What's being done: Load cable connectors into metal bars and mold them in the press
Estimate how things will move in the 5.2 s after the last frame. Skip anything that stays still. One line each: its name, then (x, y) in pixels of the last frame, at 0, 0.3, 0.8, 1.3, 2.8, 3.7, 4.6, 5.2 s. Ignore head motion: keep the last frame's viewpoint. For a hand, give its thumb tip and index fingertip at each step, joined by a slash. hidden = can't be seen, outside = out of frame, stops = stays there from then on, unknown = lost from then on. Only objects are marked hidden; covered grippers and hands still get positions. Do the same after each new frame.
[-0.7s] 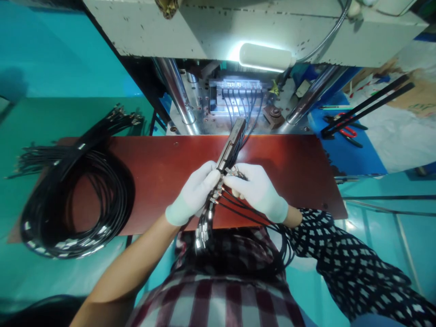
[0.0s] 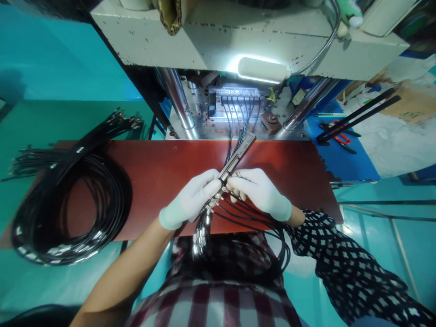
metal connector bar: (228, 170) (229, 174) (227, 173) (229, 176) (231, 174) (233, 177) (229, 180) (230, 180)
black cable bundle with connectors: (249, 214) (248, 214) (257, 211) (257, 213) (255, 213) (262, 216) (260, 216) (257, 214)
left hand: (221, 182)/(219, 191) (224, 186)/(218, 193) (222, 183)/(222, 192) (224, 185)/(222, 196) (224, 188)/(219, 196) (223, 190)/(223, 200) (227, 191)/(219, 198) (228, 190)/(220, 198)
right hand: (228, 178)/(233, 195) (235, 182)/(232, 192) (247, 181)/(241, 183) (244, 178)/(246, 183) (243, 172)/(246, 182) (258, 171)/(261, 182) (250, 171)/(254, 183) (257, 173)/(255, 177)

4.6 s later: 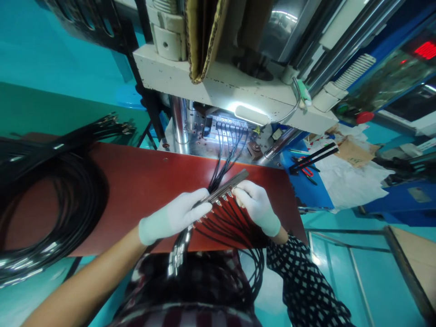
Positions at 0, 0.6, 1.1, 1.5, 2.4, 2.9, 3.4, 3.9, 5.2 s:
metal connector bar: (215, 195) (216, 196) (216, 196) (217, 197) (215, 194) (215, 193) (215, 191) (215, 189) (238, 187)
black cable bundle with connectors: (238, 232) (238, 230) (239, 231) (236, 234) (229, 234) (231, 243) (233, 248) (232, 250) (251, 217)
black cable bundle with connectors: (217, 176) (217, 176) (217, 176) (217, 176) (217, 176) (217, 176) (217, 176) (217, 176) (209, 191)
left hand: (212, 206)/(203, 212) (213, 204)/(203, 212) (213, 205)/(204, 212) (213, 206)/(205, 212) (212, 201)/(202, 210) (212, 200)/(201, 209) (211, 199)/(203, 208) (210, 198)/(197, 207) (237, 148)/(237, 155)
right hand: (235, 189)/(237, 201) (240, 192)/(238, 195) (241, 192)/(240, 189) (235, 194)/(237, 199) (224, 202)/(227, 204) (214, 206)/(217, 212) (210, 211)/(213, 218) (205, 214)/(206, 221) (263, 161)/(252, 160)

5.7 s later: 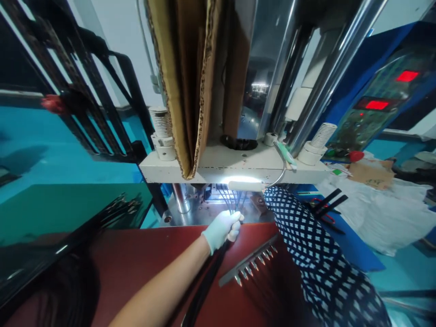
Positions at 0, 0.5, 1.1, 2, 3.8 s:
metal connector bar: (224, 192) (221, 205) (210, 225) (226, 225) (223, 230)
black cable bundle with connectors: (215, 263) (220, 318) (177, 305) (127, 289) (127, 289)
white plastic sprue: hidden hidden (213, 228) (251, 197) hidden
left hand: (241, 213)/(241, 219) (240, 266)/(236, 280) unknown

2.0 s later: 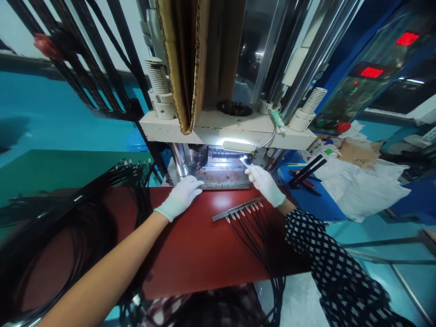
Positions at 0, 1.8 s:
right hand: (251, 168)/(246, 175) (363, 254)/(351, 244)

